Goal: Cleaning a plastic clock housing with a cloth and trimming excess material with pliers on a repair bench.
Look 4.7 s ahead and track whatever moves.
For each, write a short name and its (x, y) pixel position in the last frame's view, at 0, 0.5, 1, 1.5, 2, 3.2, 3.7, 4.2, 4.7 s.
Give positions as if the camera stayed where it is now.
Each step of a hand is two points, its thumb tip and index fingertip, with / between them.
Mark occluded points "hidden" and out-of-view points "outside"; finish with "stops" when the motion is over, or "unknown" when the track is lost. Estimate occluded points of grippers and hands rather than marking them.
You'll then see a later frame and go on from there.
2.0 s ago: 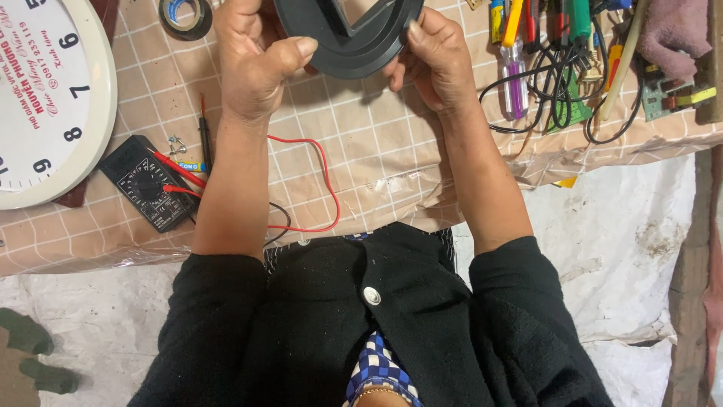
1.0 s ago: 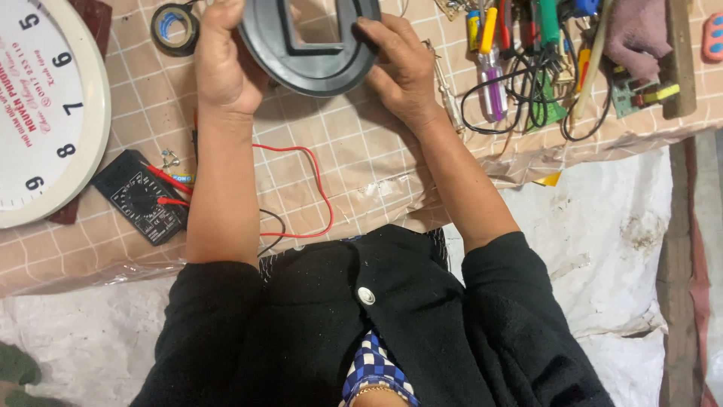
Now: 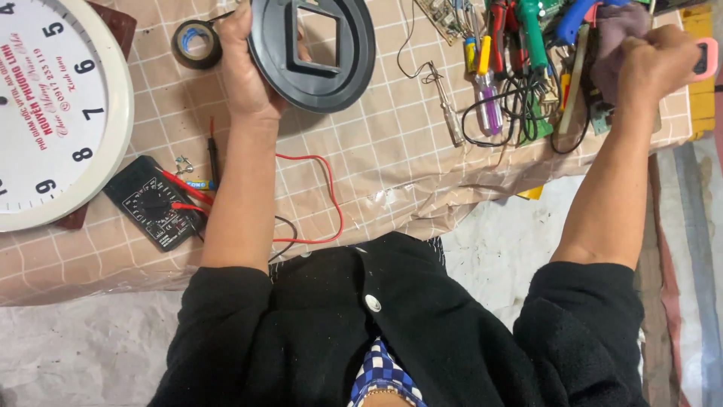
round black plastic clock housing: (313, 43) (345, 61) (343, 67) (343, 55) (337, 50) (323, 34) (309, 30) stops
pink cleaning cloth: (616, 43) (430, 55) (374, 67) (406, 68) (377, 30) (377, 38) (390, 69) (366, 34) (359, 48)
left hand: (244, 12)/(280, 15) (301, 33)/(326, 11) (317, 52)/(348, 6) (302, 48)/outside (315, 38)/outside (259, 16)/outside (244, 13)/(276, 7) (251, 23)/outside (251, 24)/outside
right hand: (634, 42)/(646, 38) (464, 33)/(460, 23) (394, 51)/(368, 34) (420, 54)/(412, 36) (381, 40)/(374, 19) (375, 47)/(366, 5) (394, 59)/(381, 53) (366, 67)/(354, 35) (364, 82)/(357, 67)

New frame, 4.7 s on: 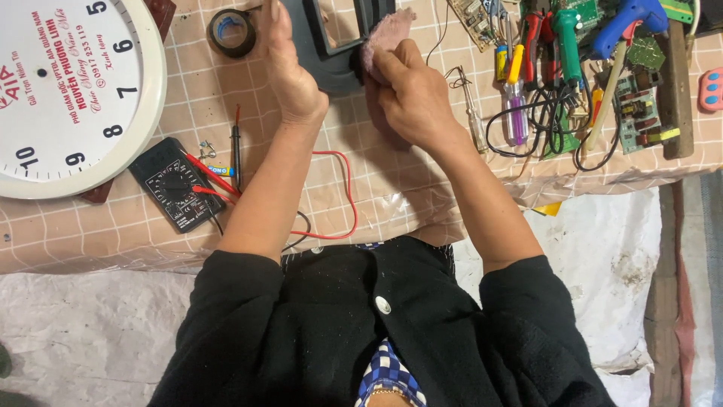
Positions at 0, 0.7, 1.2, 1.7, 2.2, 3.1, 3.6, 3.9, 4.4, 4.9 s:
round black plastic clock housing: (337, 32) (339, 35) (346, 27) (335, 45) (347, 14) (331, 9) (348, 7) (347, 37) (354, 26) (362, 37)
pink cleaning cloth: (383, 47) (383, 39) (356, 115) (359, 28) (354, 85) (362, 82) (370, 82) (371, 0) (345, 64) (399, 0)
left hand: (280, 20)/outside (289, 33)/(277, 3) (285, 41)/(271, 9) (314, 24)/outside (291, 26)/outside (296, 25)/outside (305, 40)/(293, 7) (309, 29)/outside (291, 28)/outside (303, 28)/outside
right hand: (385, 85)/(380, 70) (388, 87)/(368, 53) (362, 119)/(341, 90) (368, 70)/(344, 8) (359, 100)/(351, 88) (358, 96)/(372, 86) (381, 90)/(385, 87) (370, 52)/(356, 10) (375, 112)/(337, 87) (405, 17)/outside

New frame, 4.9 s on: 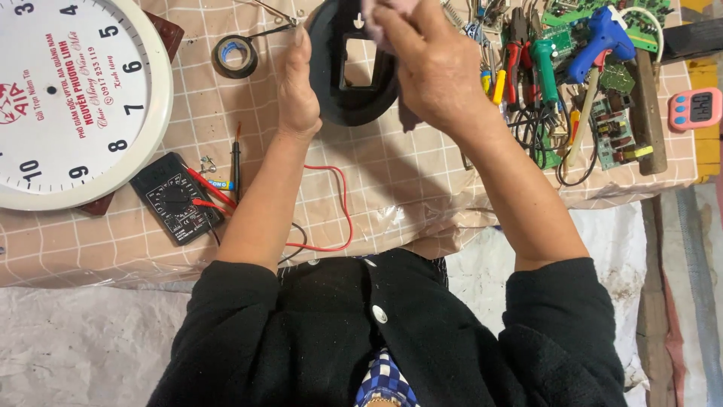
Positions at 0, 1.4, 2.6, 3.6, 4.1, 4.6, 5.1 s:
round black plastic clock housing: (356, 61) (358, 35) (344, 40) (369, 43) (359, 39) (355, 41) (364, 38)
pink cleaning cloth: (390, 28) (425, 59) (370, 20) (389, 71) (381, 102) (374, 82) (371, 107)
left hand: (302, 52)/(301, 26) (295, 31)/(316, 32) (325, 50)/(325, 40) (351, 59)/(353, 72) (338, 54)/(343, 64) (334, 66)/(328, 68) (344, 57)/(336, 83)
right hand: (396, 42)/(383, 13) (413, 51)/(418, 31) (353, 85)/(358, 40) (384, 97)/(371, 77) (387, 101)/(375, 81) (366, 111)/(356, 94) (367, 89)/(382, 84)

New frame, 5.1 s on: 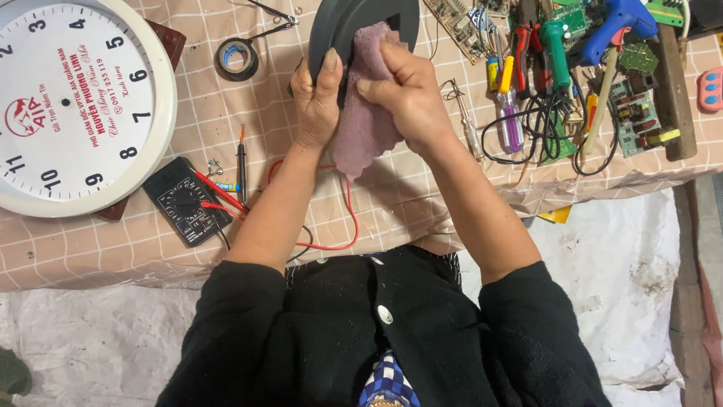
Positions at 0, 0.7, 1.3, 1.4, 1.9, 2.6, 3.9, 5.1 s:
round black plastic clock housing: (356, 34) (357, 35) (357, 59) (369, 55) (364, 47) (363, 45) (382, 67) (401, 102)
pink cleaning cloth: (366, 104) (387, 83) (376, 15) (366, 19) (406, 68) (369, 28) hidden (637, 70)
left hand: (336, 55)/(331, 81) (340, 61)/(347, 58) (326, 61)/(344, 80) (326, 59)/(355, 72) (309, 63)/(345, 81) (341, 64)/(351, 79) (353, 39)/(355, 35) unknown
right hand: (361, 85)/(375, 80) (389, 55)/(384, 28) (374, 53)/(366, 23) (362, 62)/(354, 42) (413, 49)/(422, 41) (373, 69)/(360, 40) (623, 82)/(635, 71) (439, 111)/(450, 127)

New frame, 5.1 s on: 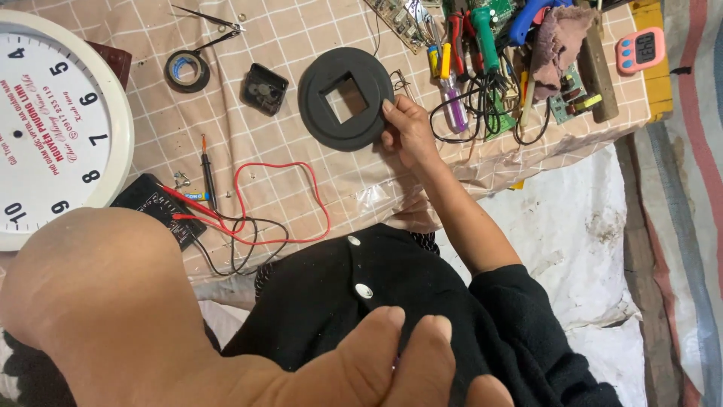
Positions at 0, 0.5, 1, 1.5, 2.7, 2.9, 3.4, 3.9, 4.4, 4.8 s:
round black plastic clock housing: (346, 98) (344, 98) (344, 92) (338, 85) (330, 83) (331, 84) (320, 79) (320, 78) (320, 83) (316, 92)
red and black handled pliers: (463, 36) (463, 36) (463, 36) (463, 36) (463, 36) (463, 36) (459, 34) (457, 33) (461, 34) (490, 68)
right hand: (383, 104)/(395, 117) (381, 105)/(387, 117) (381, 106)/(390, 115) (385, 108)/(384, 109) (373, 96)/(375, 85) (370, 100)/(373, 81) (459, 34)/(460, 45) (459, 52)/(466, 42) (481, 14)/(486, 27) (501, 38)/(496, 33)

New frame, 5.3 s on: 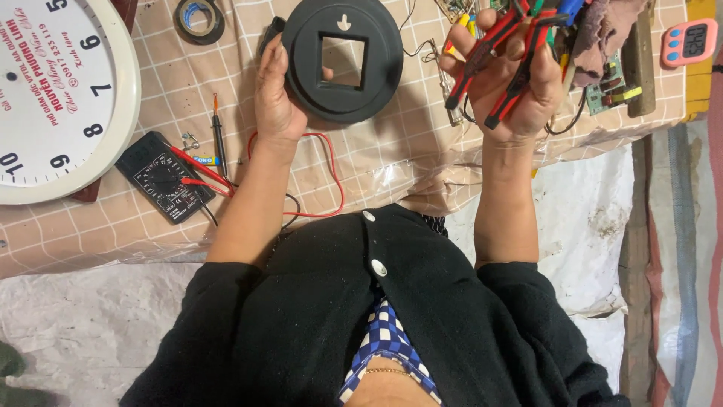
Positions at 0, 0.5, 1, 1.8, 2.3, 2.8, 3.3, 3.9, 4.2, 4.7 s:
round black plastic clock housing: (342, 60) (319, 51) (304, 45) (279, 55) (285, 56) (298, 58) (294, 59) (299, 61) (303, 64) (295, 58)
red and black handled pliers: (508, 54) (391, 105) (366, 118) (349, 120) (346, 121) (356, 118) (366, 115) (366, 111) (365, 118) (360, 111)
left hand: (282, 52)/(289, 33) (260, 47)/(278, 32) (249, 51)/(278, 30) (206, 55)/(230, 23) (216, 54)/(257, 32) (231, 52)/(261, 33) (231, 52)/(249, 33) (239, 51)/(267, 36) (245, 52)/(264, 39) (255, 70)/(268, 40)
right hand: (543, 53)/(505, 32) (394, 139)/(401, 129) (379, 140)/(377, 136) (365, 166)/(363, 137) (364, 163)/(361, 137) (380, 158)/(375, 133) (392, 158)/(388, 129) (390, 152)/(387, 125) (387, 155)/(386, 135) (378, 154)/(376, 129)

